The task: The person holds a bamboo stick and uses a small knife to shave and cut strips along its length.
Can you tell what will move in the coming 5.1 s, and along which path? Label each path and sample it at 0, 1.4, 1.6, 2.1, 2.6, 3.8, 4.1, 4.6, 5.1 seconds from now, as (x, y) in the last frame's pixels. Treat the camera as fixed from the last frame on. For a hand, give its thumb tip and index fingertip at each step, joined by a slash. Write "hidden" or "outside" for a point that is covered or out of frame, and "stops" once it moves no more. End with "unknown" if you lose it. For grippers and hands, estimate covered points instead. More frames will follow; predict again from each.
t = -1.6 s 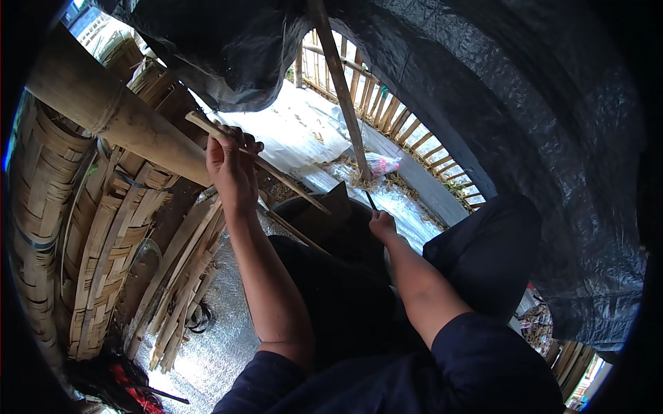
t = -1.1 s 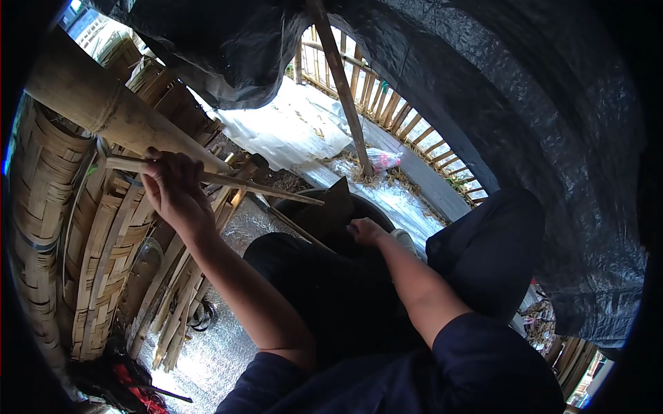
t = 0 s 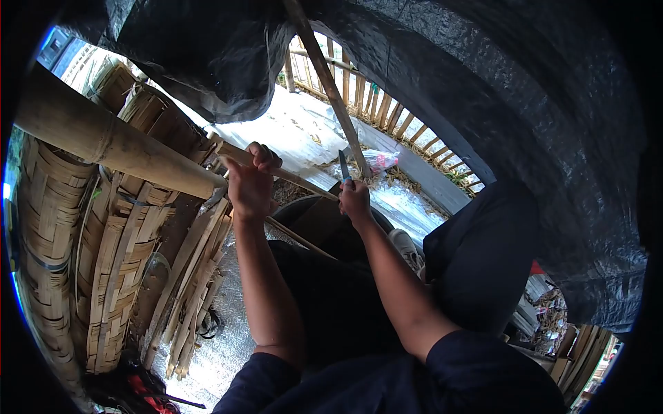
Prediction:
flat bamboo stick: (282, 174) (295, 187) (298, 183) (303, 175) (302, 180) (312, 183) (306, 180) (292, 182) (315, 180)
small knife with blue handle: (346, 180) (306, 201) (313, 202) (325, 188) (327, 193) (317, 201) (314, 202) (306, 209) (318, 196)
left hand: (233, 152)/(258, 161) (234, 172)/(253, 194) (236, 163)/(260, 184) (233, 168)/(272, 183) (237, 172)/(274, 177) (243, 190)/(271, 188) (230, 190)/(265, 185) (199, 188)/(241, 185) (235, 194)/(275, 192)
right hand: (347, 179)/(342, 188) (314, 221)/(314, 217) (315, 222)/(324, 221) (329, 195)/(332, 198) (328, 193)/(336, 203) (323, 216)/(323, 212) (324, 220)/(324, 216) (314, 227)/(316, 224) (324, 211)/(325, 210)

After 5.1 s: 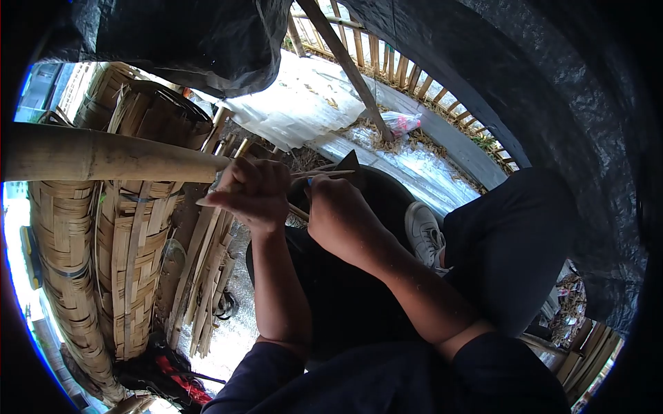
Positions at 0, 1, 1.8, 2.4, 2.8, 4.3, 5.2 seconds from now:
flat bamboo stick: (292, 175) (272, 168) (271, 167) (259, 168) (258, 178) (254, 169) (283, 164)
small knife with blue handle: (310, 184) (289, 183) (295, 171) (283, 175) (276, 169) (303, 160) (305, 171)
left hand: (196, 208)/(249, 192) (171, 191)/(215, 182) (166, 187)/(210, 182) (161, 179)/(200, 177) (169, 177)/(213, 178) (168, 186)/(212, 178) (195, 171)/(230, 181)
right hand: (316, 202)/(318, 200) (295, 199)/(297, 194) (298, 180)/(303, 184) (285, 180)/(291, 187) (279, 189)/(281, 186) (307, 168)/(314, 177) (315, 166)/(316, 185)

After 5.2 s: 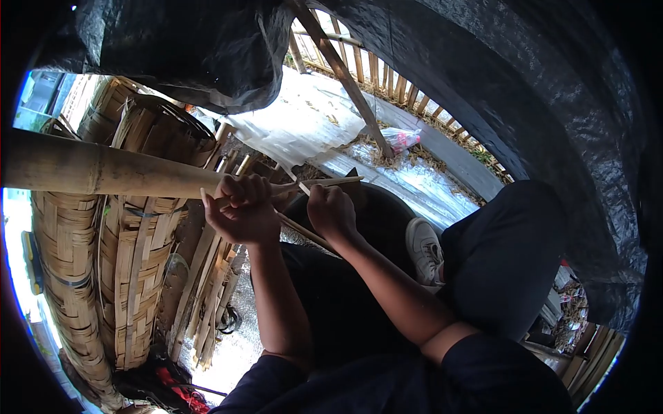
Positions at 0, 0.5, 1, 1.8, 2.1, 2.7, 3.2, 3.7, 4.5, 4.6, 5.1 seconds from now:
flat bamboo stick: (288, 187) (293, 183) (289, 193) (284, 200) (284, 199) (278, 198) (263, 195) (272, 194) (268, 190) (266, 190) (258, 196)
small knife with blue handle: (308, 191) (308, 191) (300, 193) (294, 196) (296, 195) (333, 191) (286, 190) (297, 193) (316, 192) (283, 200) (298, 202)
left hand: (203, 193)/(237, 203) (204, 190)/(236, 199) (207, 203)/(246, 216) (204, 221)/(236, 225) (203, 216)/(238, 220) (193, 216)/(229, 217) (183, 205)/(214, 213) (198, 207)/(228, 214) (178, 200)/(219, 201) (179, 198)/(218, 198) (176, 202)/(203, 202)
right hand: (318, 187)/(318, 204) (317, 181)/(324, 200) (310, 189)/(316, 209) (304, 191)/(309, 209) (307, 191)/(316, 210) (334, 190)/(345, 196) (299, 183)/(303, 202) (306, 186)/(314, 201) (317, 189)/(324, 198) (291, 204)/(298, 209) (302, 195)/(307, 208)

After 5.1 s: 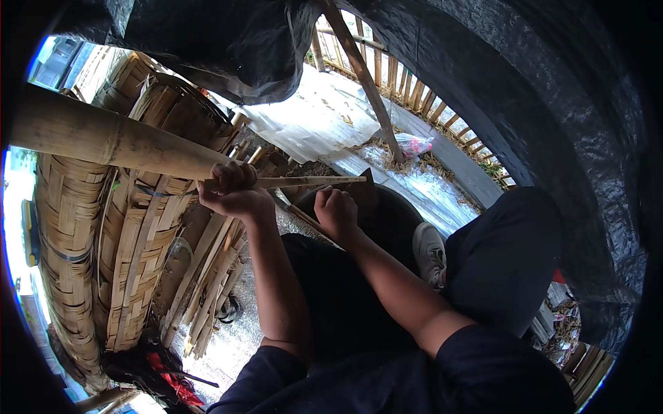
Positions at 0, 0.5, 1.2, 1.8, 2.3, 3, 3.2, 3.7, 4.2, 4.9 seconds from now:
small knife with blue handle: (317, 195) (316, 180) (303, 182) (341, 186) (342, 187) (315, 189) (302, 190) (313, 185) (296, 185) (314, 182)
left hand: (198, 180)/(226, 183) (207, 174)/(237, 181) (219, 175)/(250, 183) (221, 178)/(253, 189) (215, 175)/(245, 185) (208, 181)/(233, 187) (213, 182)/(240, 188) (209, 178)/(235, 184) (208, 179)/(235, 185) (205, 172)/(234, 181)
right hand: (322, 187)/(325, 201) (323, 178)/(327, 193) (308, 179)/(312, 195) (345, 185)/(351, 196) (344, 186)/(351, 189) (323, 184)/(326, 203) (310, 189)/(316, 206) (320, 182)/(327, 199) (300, 192)/(310, 208) (311, 181)/(325, 195)

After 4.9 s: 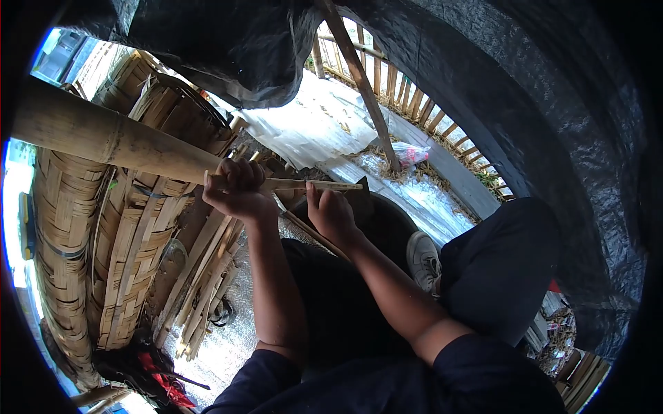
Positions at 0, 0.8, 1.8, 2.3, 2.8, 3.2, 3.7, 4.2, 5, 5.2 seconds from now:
flat bamboo stick: (284, 183) (255, 191) (243, 198) (251, 218) (292, 230) (318, 224) (309, 207) (284, 211) stops
small knife with blue handle: (310, 188) (314, 177) (310, 180) (316, 167) (364, 180) (362, 174) (315, 204) (312, 214) (309, 212) (315, 212)
left hand: (203, 175)/(232, 185) (206, 169)/(239, 180) (215, 186)/(253, 185) (205, 210)/(257, 201) (221, 234)/(268, 228) (232, 202)/(286, 219) (219, 201)/(270, 212) (195, 212)/(235, 219) (191, 209)/(230, 218) (196, 209)/(237, 219)
right hand: (308, 187)/(320, 202) (316, 177)/(325, 203) (304, 180)/(331, 197) (302, 167)/(336, 167) (365, 192)/(374, 188) (371, 194)/(375, 187) (319, 213)/(323, 217) (315, 223)/(322, 226) (313, 221)/(319, 222) (323, 227)/(326, 225)

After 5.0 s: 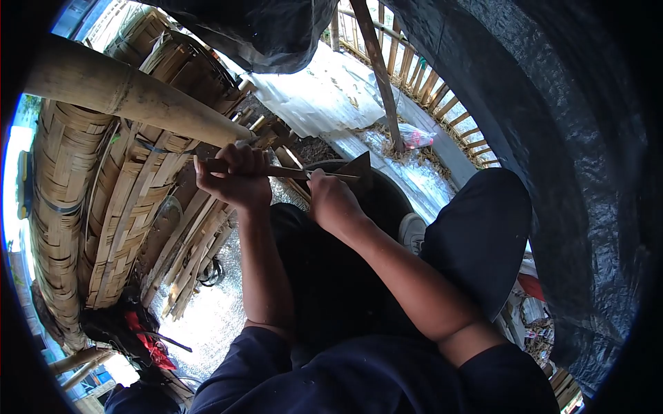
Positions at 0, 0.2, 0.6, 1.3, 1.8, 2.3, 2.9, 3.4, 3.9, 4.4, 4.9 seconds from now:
flat bamboo stick: (281, 172) (286, 172) (308, 175) (289, 172) (308, 179) (297, 173) (288, 171) (280, 160) (290, 156) (301, 144) (309, 125)
small knife with blue handle: (310, 176) (316, 177) (332, 179) (329, 186) (334, 181) (335, 184) (344, 180) (349, 174) (324, 154) (332, 146) (341, 137)
left hand: (193, 161)/(231, 173) (199, 161)/(239, 173) (220, 160)/(267, 181) (201, 159)/(245, 173) (217, 166)/(267, 186) (201, 176)/(256, 178) (193, 170)/(244, 170) (235, 127)/(253, 122) (261, 137)/(267, 96) (269, 174)/(263, 102) (213, 219)/(216, 114)
right hand: (313, 186)/(319, 188) (323, 192)/(325, 191) (339, 191)/(340, 189) (332, 200)/(337, 198) (341, 194)/(344, 190) (344, 199)/(343, 195) (344, 196)/(346, 191) (347, 191)/(352, 184) (301, 162)/(317, 160) (309, 157)/(324, 155) (316, 143)/(330, 146)

